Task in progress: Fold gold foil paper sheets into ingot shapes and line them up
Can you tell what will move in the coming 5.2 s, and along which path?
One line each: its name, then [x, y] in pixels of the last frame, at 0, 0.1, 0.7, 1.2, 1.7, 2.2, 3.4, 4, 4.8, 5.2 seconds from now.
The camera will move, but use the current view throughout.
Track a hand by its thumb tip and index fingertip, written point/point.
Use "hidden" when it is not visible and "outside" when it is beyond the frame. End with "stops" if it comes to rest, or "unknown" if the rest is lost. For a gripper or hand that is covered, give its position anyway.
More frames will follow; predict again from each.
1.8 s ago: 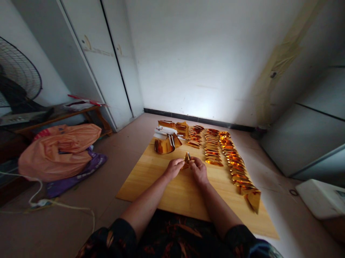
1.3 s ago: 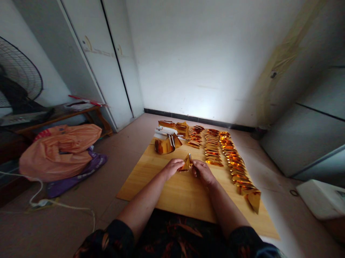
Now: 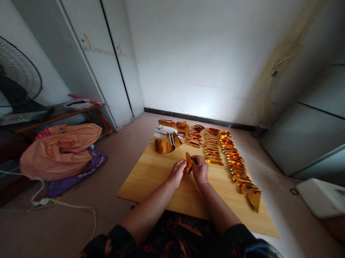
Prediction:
folded gold foil paper sheet: [188, 163] [188, 163] [186, 164] [185, 166] [185, 169] [186, 172] stops
left hand: [188, 161]/[189, 165] [188, 161]/[188, 165] [187, 160]/[188, 163] [187, 158]/[190, 161] [185, 165]/[180, 153] [178, 170]/[183, 168] [183, 174]/[189, 171] [188, 175]/[190, 175] [187, 176]/[191, 175] [184, 175]/[186, 175]
right hand: [192, 159]/[190, 160] [192, 159]/[189, 160] [191, 162]/[185, 162] [190, 162]/[186, 157] [191, 165]/[190, 156] [189, 166]/[184, 158] [197, 173]/[195, 168] [195, 170]/[195, 173] [195, 173]/[193, 177] [195, 175]/[193, 177]

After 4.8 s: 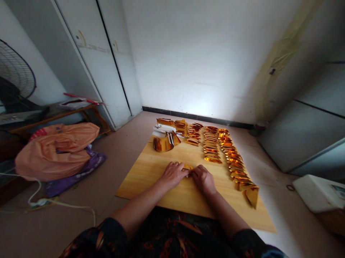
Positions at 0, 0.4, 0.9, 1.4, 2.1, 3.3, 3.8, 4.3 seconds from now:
left hand: [186, 174]/[190, 173] [183, 173]/[185, 173] [180, 171]/[181, 174] [174, 166]/[176, 164] [178, 166]/[181, 165] [181, 169]/[182, 171] [181, 168]/[182, 170] [175, 169]/[184, 170]
right hand: [194, 171]/[192, 175] [194, 173]/[192, 175] [192, 172]/[189, 170] [190, 177]/[187, 173] [190, 176]/[187, 173] [191, 176]/[187, 173] [189, 173]/[185, 169] [188, 171]/[185, 168]

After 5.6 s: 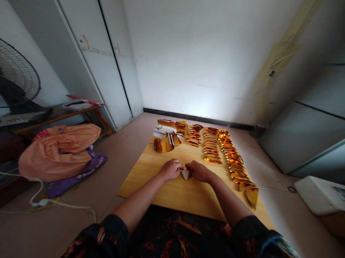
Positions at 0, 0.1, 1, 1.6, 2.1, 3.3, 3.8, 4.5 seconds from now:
right hand: [191, 173]/[186, 170] [190, 173]/[186, 170] [191, 175]/[190, 176] [193, 171]/[192, 173] [194, 169]/[193, 172] [192, 171]/[191, 171] [191, 173]/[184, 169] [194, 178]/[192, 177]

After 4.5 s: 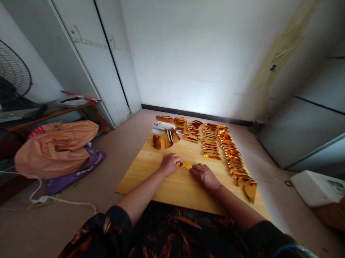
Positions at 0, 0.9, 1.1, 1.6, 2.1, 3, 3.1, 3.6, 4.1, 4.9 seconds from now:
folded gold foil paper sheet: [187, 165] [188, 165] [187, 164] [187, 164] [186, 164] [185, 163] [185, 163] [187, 163] [187, 162] [186, 156]
left hand: [179, 162]/[182, 164] [184, 164]/[184, 165] [184, 164]/[183, 165] [184, 161]/[183, 164] [181, 160]/[182, 162] [181, 160]/[182, 162] [181, 160]/[182, 161] [181, 161]/[182, 162] [182, 160]/[184, 159] [186, 159]/[186, 149]
right hand: [193, 173]/[191, 173] [193, 169]/[192, 172] [191, 167]/[192, 169] [191, 165]/[191, 167] [191, 164]/[192, 166] [190, 163]/[192, 165] [191, 163]/[192, 165] [193, 164]/[192, 165] [193, 164]/[192, 165] [190, 160]/[190, 164]

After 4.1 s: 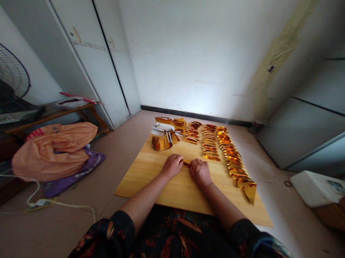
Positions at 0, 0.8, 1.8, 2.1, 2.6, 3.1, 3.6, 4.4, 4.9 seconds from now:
left hand: [181, 162]/[183, 161] [185, 160]/[185, 150] [185, 163]/[184, 147] [186, 162]/[187, 147] [186, 163]/[184, 146] [185, 161]/[181, 144] [183, 162]/[181, 144] [185, 161]/[182, 144] [185, 162]/[183, 145]
right hand: [192, 165]/[191, 166] [190, 162]/[189, 165] [190, 162]/[190, 163] [192, 160]/[190, 162] [191, 160]/[191, 163] [190, 161]/[189, 163] [188, 162]/[189, 161] [189, 161]/[186, 160] [188, 160]/[185, 159]

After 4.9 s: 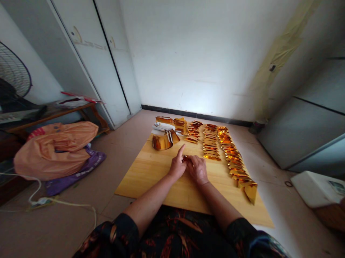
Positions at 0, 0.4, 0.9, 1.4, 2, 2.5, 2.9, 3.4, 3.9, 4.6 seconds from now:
left hand: [186, 162]/[184, 145] [186, 162]/[184, 145] [185, 160]/[185, 147] [184, 159]/[182, 146] [187, 159]/[186, 149] [181, 162]/[186, 153] [180, 163]/[185, 161] [183, 162]/[183, 164] [181, 162]/[183, 162] [175, 157]/[176, 151]
right hand: [189, 160]/[185, 158] [190, 161]/[185, 160] [189, 161]/[187, 159] [188, 162]/[189, 158] [190, 161]/[190, 157] [192, 163]/[191, 162] [189, 163]/[188, 165] [189, 166]/[187, 167] [189, 166]/[188, 166] [187, 164]/[184, 156]

